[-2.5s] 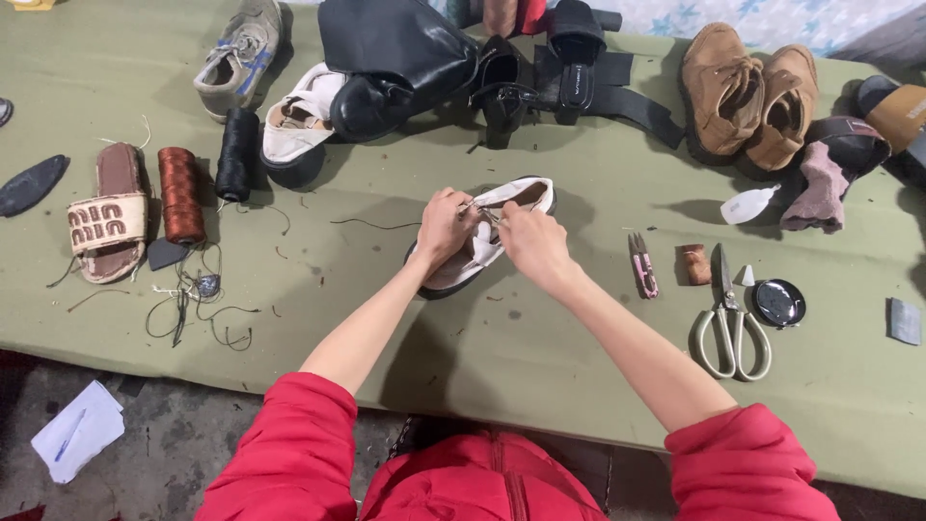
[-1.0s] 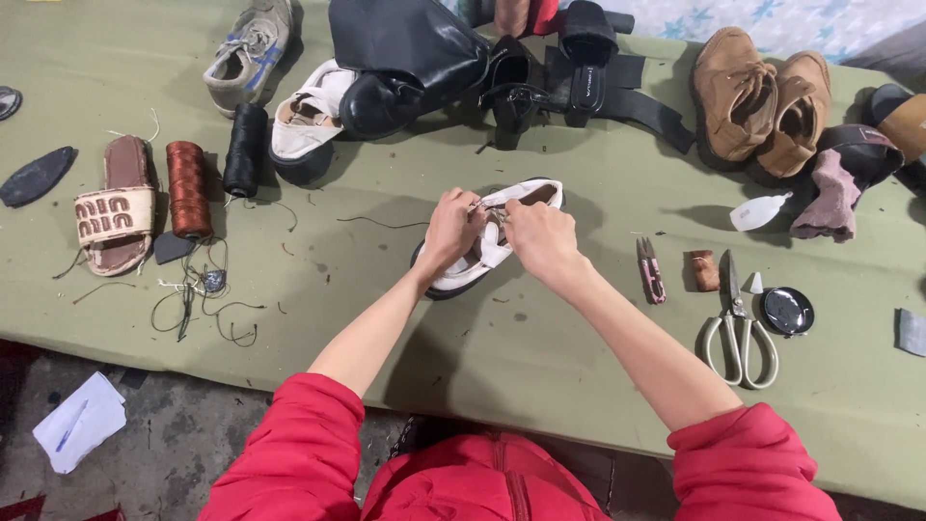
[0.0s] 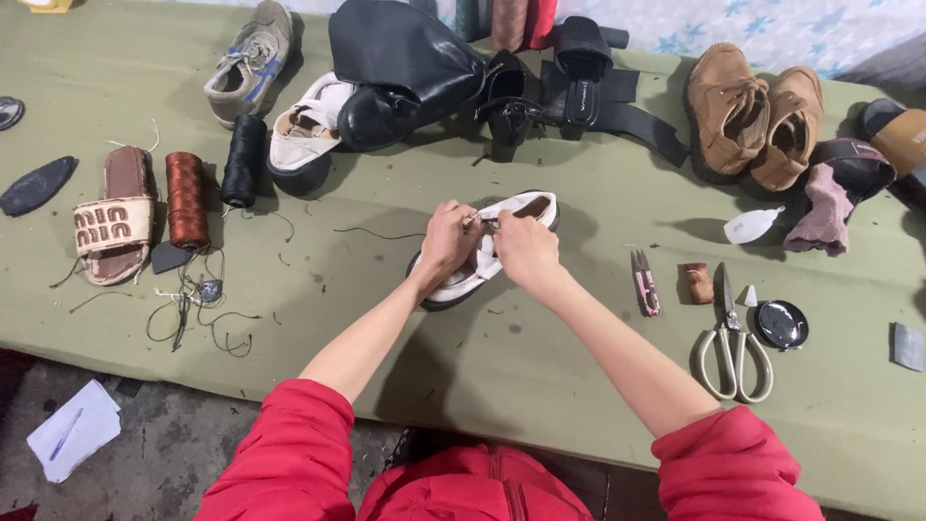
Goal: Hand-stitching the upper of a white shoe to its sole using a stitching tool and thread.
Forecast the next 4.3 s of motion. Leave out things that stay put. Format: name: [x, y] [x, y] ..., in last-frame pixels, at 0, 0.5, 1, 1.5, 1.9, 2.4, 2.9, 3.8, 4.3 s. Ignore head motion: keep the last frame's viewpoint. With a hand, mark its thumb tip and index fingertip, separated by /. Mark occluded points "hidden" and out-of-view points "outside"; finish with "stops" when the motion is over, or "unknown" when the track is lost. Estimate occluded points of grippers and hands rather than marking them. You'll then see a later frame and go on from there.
white loafer with black sole: [483, 250] [486, 248] [483, 244] [518, 238] [496, 244] [494, 247] stops
wooden-handled stitching awl: [492, 224] [506, 232] [490, 226] [505, 247] [516, 263] stops
length of dark thread: [379, 234] [379, 234] [379, 234] [379, 234] [379, 234] [500, 217] [501, 227] [504, 213] [504, 210]
left hand: [477, 224]/[475, 222] [480, 224]/[479, 221] [479, 222]/[480, 216] [532, 253]/[534, 248] [488, 212]/[495, 208] [507, 207]/[515, 209] [508, 230]/[513, 219] [504, 208]/[508, 208] [502, 200]/[501, 209]
right hand: [502, 237]/[506, 234] [506, 236]/[510, 232] [494, 237]/[500, 225] [528, 258]/[544, 250] [510, 270]/[521, 265] [508, 273]/[520, 260] [508, 270]/[519, 261] [509, 270]/[518, 259] [510, 267]/[513, 253]

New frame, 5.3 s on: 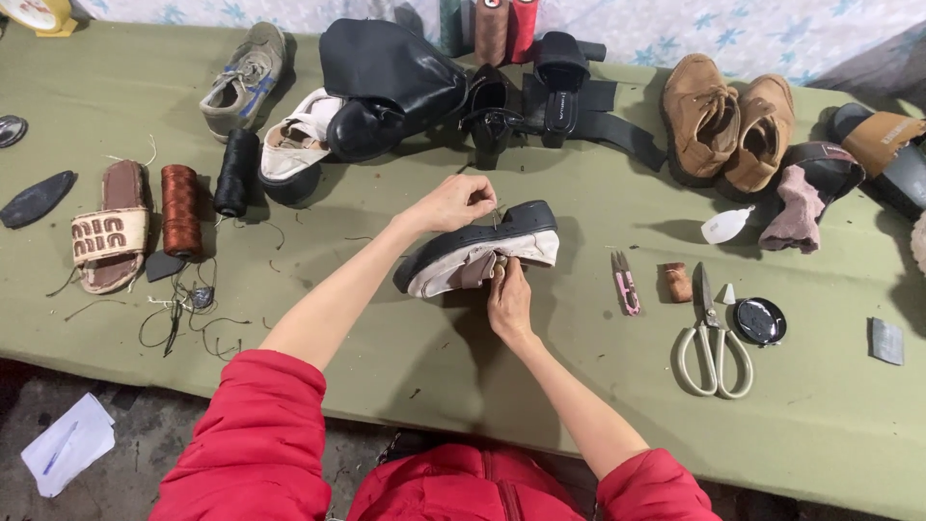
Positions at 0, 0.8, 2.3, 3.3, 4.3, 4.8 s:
left hand: [492, 205]/[491, 207] [483, 209]/[484, 211] [489, 203]/[479, 213] [483, 165]/[483, 174] [487, 207]/[482, 208] [492, 184]/[485, 184]

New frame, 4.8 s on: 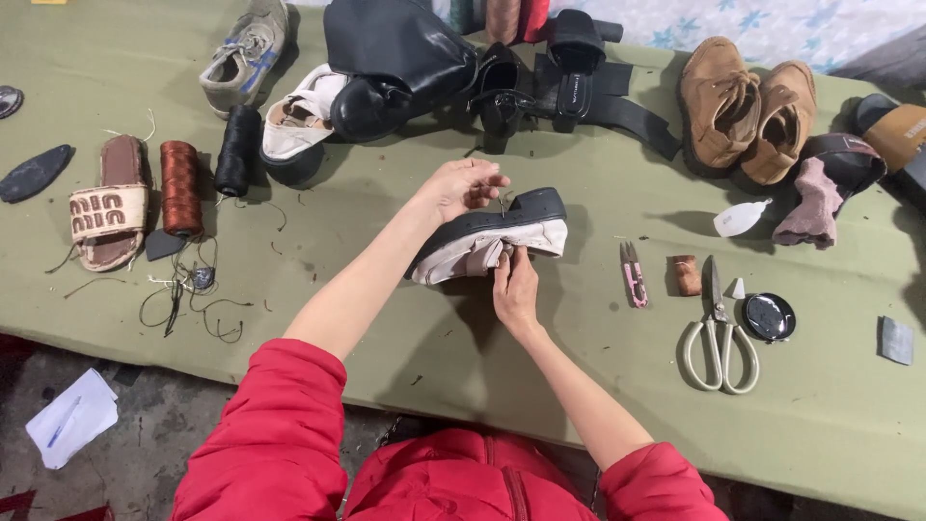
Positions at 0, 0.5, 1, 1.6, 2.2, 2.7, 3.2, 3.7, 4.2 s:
wooden-handled stitching awl: [508, 253] [509, 252] [509, 253] [510, 252] [511, 252] [506, 243] [502, 231] stops
length of dark thread: [502, 200] [506, 200] [504, 201] [505, 200] [508, 199] [495, 191] [487, 181] [485, 175] [484, 172]
left hand: [500, 168]/[492, 168] [502, 248]/[497, 197] [502, 240]/[489, 207] [491, 215]/[490, 207] [496, 208]/[501, 207] [490, 192]/[494, 193] [481, 180]/[485, 179] [475, 166]/[477, 168] [466, 164]/[465, 169]
right hand: [505, 254]/[505, 253] [505, 254]/[506, 253] [507, 256]/[508, 248] [507, 256]/[507, 252] [507, 254]/[507, 252] [504, 248]/[511, 255] [496, 242]/[509, 245] [494, 238]/[506, 234] [496, 239]/[504, 231]

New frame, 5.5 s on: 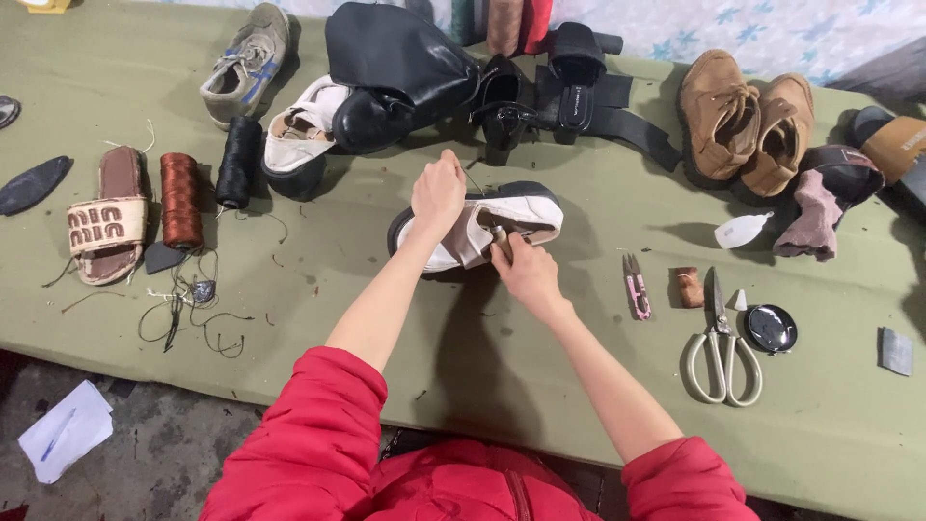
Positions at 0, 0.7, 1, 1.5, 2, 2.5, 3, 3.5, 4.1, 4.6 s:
white loafer with black sole: [477, 229] [477, 230] [477, 232] [479, 235] [478, 234] [474, 225] [471, 226] [475, 229] [487, 246] [489, 253]
wooden-handled stitching awl: [502, 242] [505, 249] [507, 269] [506, 272] [509, 268] [500, 253] [493, 238] [508, 244] [520, 280] [522, 284]
length of dark thread: [475, 181] [476, 185] [490, 222] [493, 229] [494, 232] [488, 225] [478, 220] [490, 221] [511, 249] [511, 265]
left hand: [454, 172]/[455, 176] [455, 169]/[453, 170] [457, 171]/[456, 170] [457, 171]/[455, 160] [466, 173]/[460, 171] [485, 225]/[464, 192] [465, 202]/[463, 200] [469, 202]/[466, 202] [493, 234]/[489, 226] [499, 257]/[494, 234]
right hand: [492, 249]/[513, 258] [499, 261]/[517, 262] [509, 250]/[492, 272] [508, 265]/[493, 285] [499, 278]/[515, 287] [489, 259]/[503, 254] [492, 249]/[496, 233] [500, 242]/[501, 239] [514, 291]/[526, 267] [512, 281]/[510, 271]

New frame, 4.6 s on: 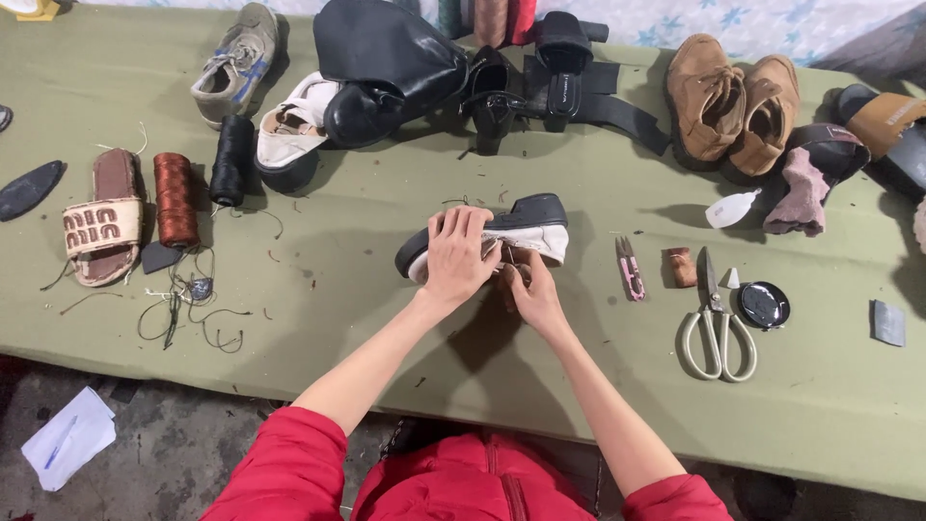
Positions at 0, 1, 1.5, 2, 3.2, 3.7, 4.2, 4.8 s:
wooden-handled stitching awl: [518, 271] [516, 236] [515, 236] [607, 287] stops
length of dark thread: [506, 252] [502, 217] [494, 214] [494, 218] [493, 225] stops
left hand: [494, 244]/[488, 221] [472, 208]/[469, 202] [468, 208]/[463, 205] [477, 217]/[469, 218] [487, 226]/[481, 225] stops
right hand: [508, 267]/[506, 258] [516, 246]/[508, 227] [521, 247]/[507, 234] [511, 230]/[505, 225] [501, 229]/[503, 230] [507, 232]/[510, 230] [509, 235]/[511, 237] [510, 234]/[513, 239]

